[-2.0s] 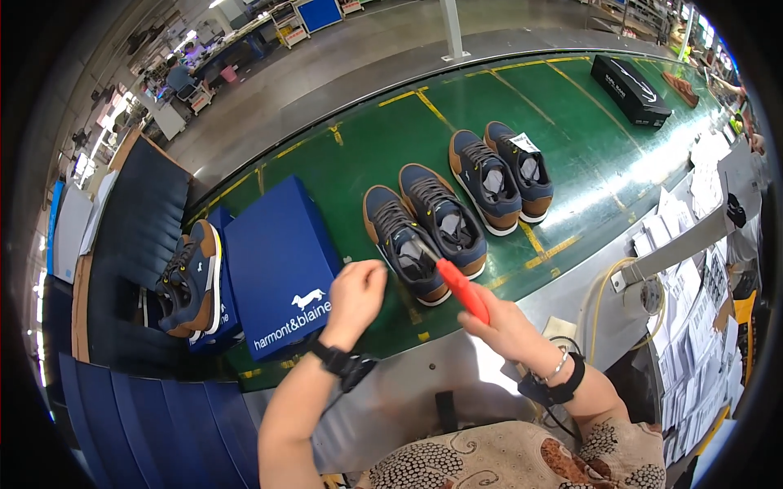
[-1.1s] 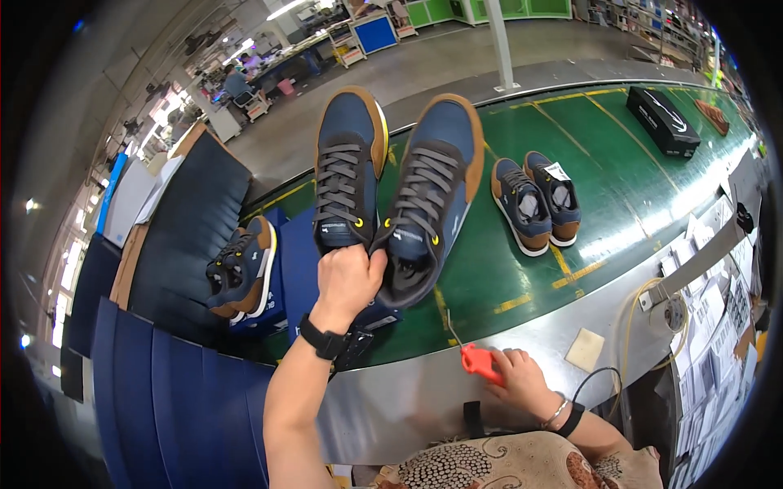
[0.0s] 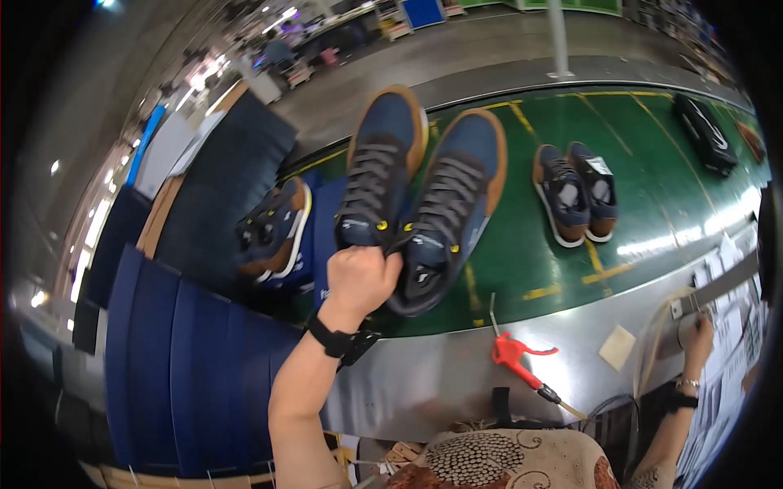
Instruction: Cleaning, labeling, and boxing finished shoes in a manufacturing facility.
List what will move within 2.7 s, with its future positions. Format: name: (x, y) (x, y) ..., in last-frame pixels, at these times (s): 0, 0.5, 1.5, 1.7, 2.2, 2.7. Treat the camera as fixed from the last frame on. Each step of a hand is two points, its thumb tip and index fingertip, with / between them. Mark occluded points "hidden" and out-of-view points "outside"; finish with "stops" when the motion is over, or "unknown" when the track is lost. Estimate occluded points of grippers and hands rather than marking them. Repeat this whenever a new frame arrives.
pair of navy and brown sneakers: (418, 196) (426, 221) (469, 220) (475, 219) (468, 218) (329, 205)
small thread snips: hidden (534, 262) (525, 256) (527, 255) (536, 255) (647, 280)
left hand: (394, 253)/(378, 265) (402, 277)/(380, 288) (442, 285)/(417, 299) (445, 287)/(420, 299) (443, 284)/(419, 294) (312, 228)/(295, 239)
right hand: (695, 327)/(699, 317) (540, 293)/(544, 256) (528, 275)/(539, 281) (529, 273)/(547, 279) (543, 262)/(545, 276) (651, 280)/(652, 288)

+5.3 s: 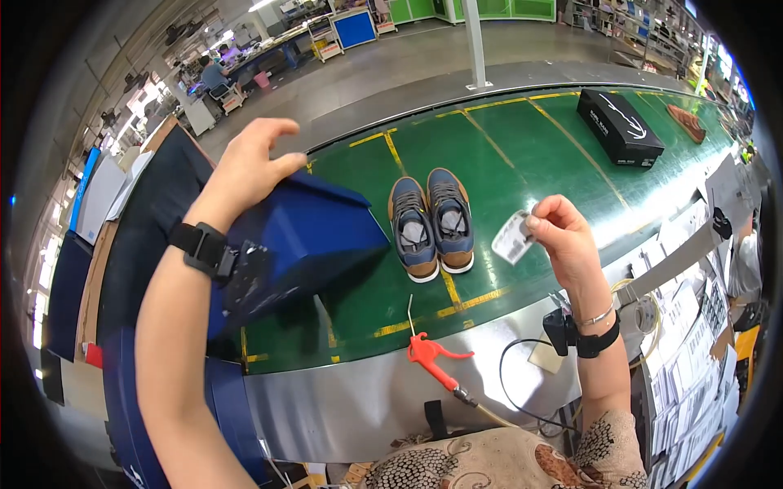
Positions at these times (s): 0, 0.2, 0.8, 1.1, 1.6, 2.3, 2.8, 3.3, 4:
pair of navy and brown sneakers: (432, 224) (432, 224) (432, 224) (432, 224) (432, 224) (432, 224) (400, 229) (408, 227) (484, 242)
blue Harmont & Blaine shoebox: (306, 238) (330, 227) (298, 236) (302, 236) (304, 239) (309, 275) (303, 264) stops
white barcode label: (514, 237) (502, 245) (354, 219) (355, 214) (341, 322) stops
left hand: (302, 173)/(290, 143) (324, 191)/(309, 155) (326, 234)/(315, 233) (323, 231)/(310, 233) (305, 224)/(288, 205) (324, 330)/(330, 320) (409, 243)/(391, 247) (415, 251)/(406, 259) (473, 291)/(464, 293)
right hand: (529, 224)/(534, 213) (519, 232)/(527, 217) (354, 209)/(362, 190) (357, 206)/(365, 181) (361, 199)/(360, 170) (484, 341)/(489, 311) (581, 307)/(586, 293) (570, 310)/(571, 302) (500, 268)/(504, 255)

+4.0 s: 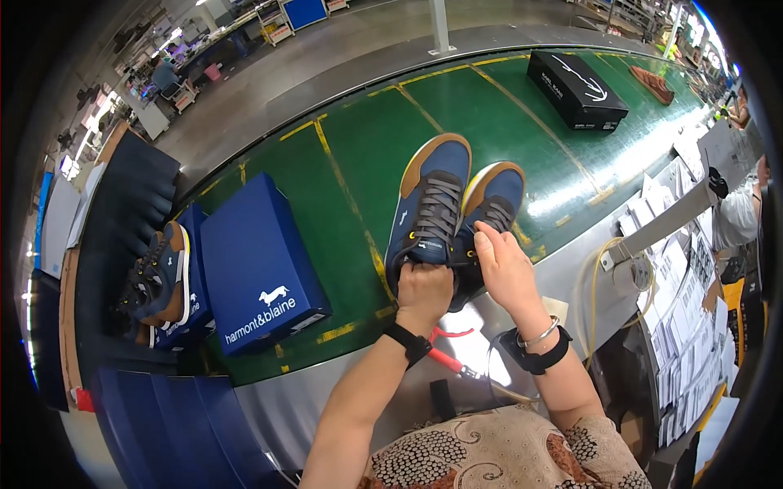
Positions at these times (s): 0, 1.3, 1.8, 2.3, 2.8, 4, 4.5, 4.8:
pair of navy and brown sneakers: (453, 214) (433, 218) (414, 224) (220, 243) (200, 268) stops
red air blow gun: (440, 351) (440, 351) (440, 351) (402, 360) (246, 414) (420, 334) (422, 330) (417, 327)
small thread snips: hidden (439, 222) (578, 253) (579, 276) stops
left hand: (446, 269)/(437, 273) (436, 272)/(427, 277) (409, 262)/(397, 269) (248, 250)/(239, 263) (217, 321)/(201, 323) unknown
right hand: (476, 241)/(477, 225) (440, 228)/(449, 224) (583, 261)/(585, 253) (449, 365)/(435, 332) (356, 370)/(323, 338) (424, 353)/(419, 330) stops

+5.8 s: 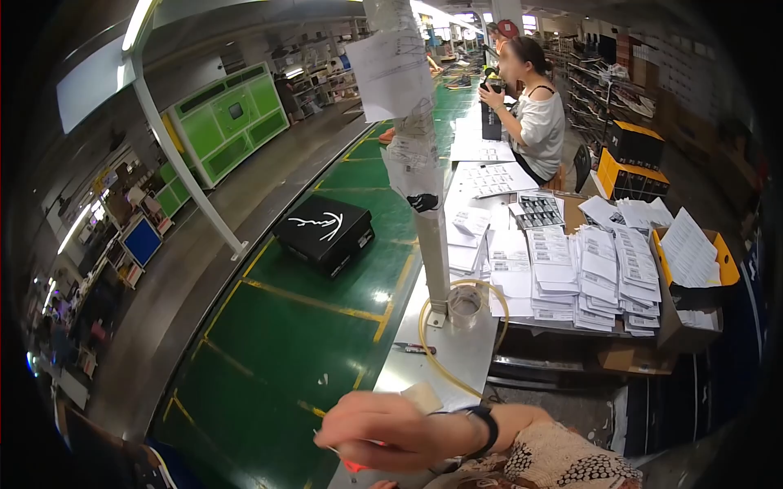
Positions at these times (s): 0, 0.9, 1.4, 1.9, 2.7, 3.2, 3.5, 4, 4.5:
red air blow gun: (355, 465) (355, 465) (355, 465) (355, 465) (355, 465) (355, 465) (355, 465) (359, 458) (359, 449)
left hand: outside/(388, 483) (399, 486)/(396, 482) (398, 487)/(396, 482) (395, 487)/(393, 483) (384, 488)/(380, 484) (384, 488)/(380, 486) (387, 484)/(383, 482) (386, 481)/(382, 477) (389, 474)/(383, 470)
right hand: (346, 456)/(329, 443) outside outside outside (510, 428)/(513, 409) (508, 416)/(516, 394) (444, 398)/(455, 369) (394, 478)/(378, 471) (392, 466)/(382, 456)

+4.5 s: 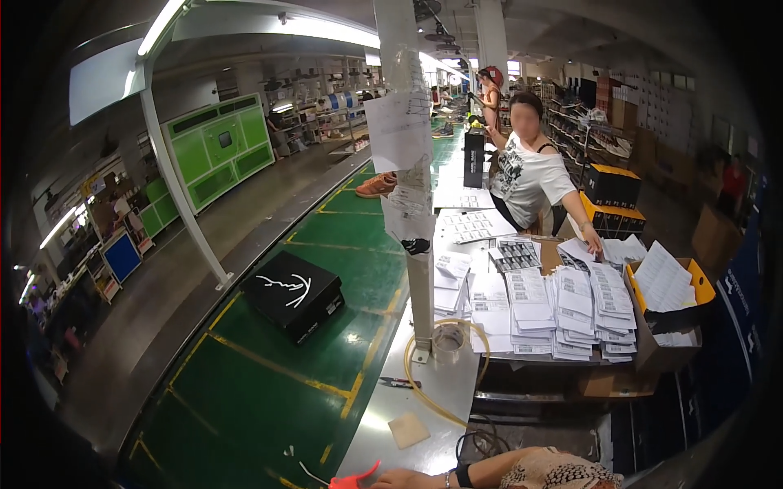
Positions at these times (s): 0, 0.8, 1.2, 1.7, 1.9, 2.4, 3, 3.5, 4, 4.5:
right hand: outside/(370, 488) outside/(372, 485) outside/(373, 485) outside/(367, 485) outside/(366, 486) outside/(363, 486) outside/(362, 485) outside/(364, 484) outside/(373, 484) outside/(386, 486)

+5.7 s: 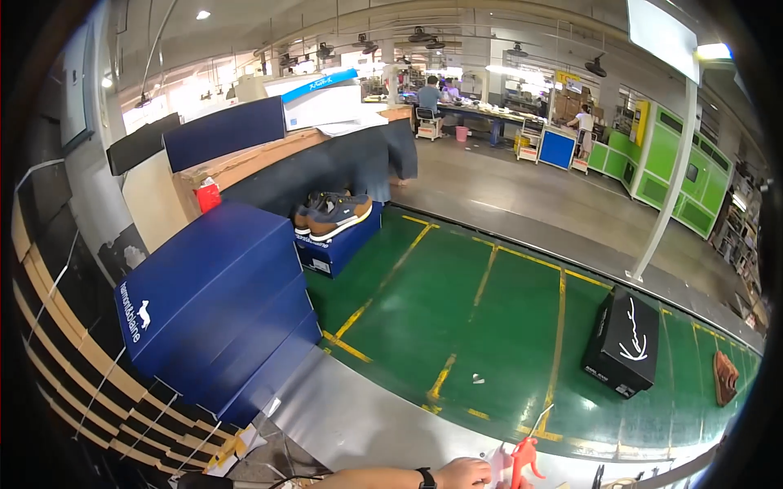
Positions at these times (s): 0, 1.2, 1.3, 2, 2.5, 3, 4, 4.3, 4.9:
red air blow gun: (524, 457) (479, 438) (476, 436) (474, 435) (468, 436) (474, 442) (467, 439) (471, 438) (472, 434)
left hand: (484, 487)/(484, 483) (471, 477)/(482, 467) (463, 471)/(474, 462) (441, 457)/(450, 449) (436, 460)/(445, 450) (450, 456)/(458, 444) (425, 363)/(420, 339) (427, 368)/(421, 341) (440, 402)/(442, 390)
right hand: (502, 484)/(512, 476) (471, 477)/(482, 471) (465, 471)/(477, 466) (455, 465)/(468, 462) (452, 467)/(464, 464) (461, 473)/(474, 468) (457, 472)/(468, 468) stops

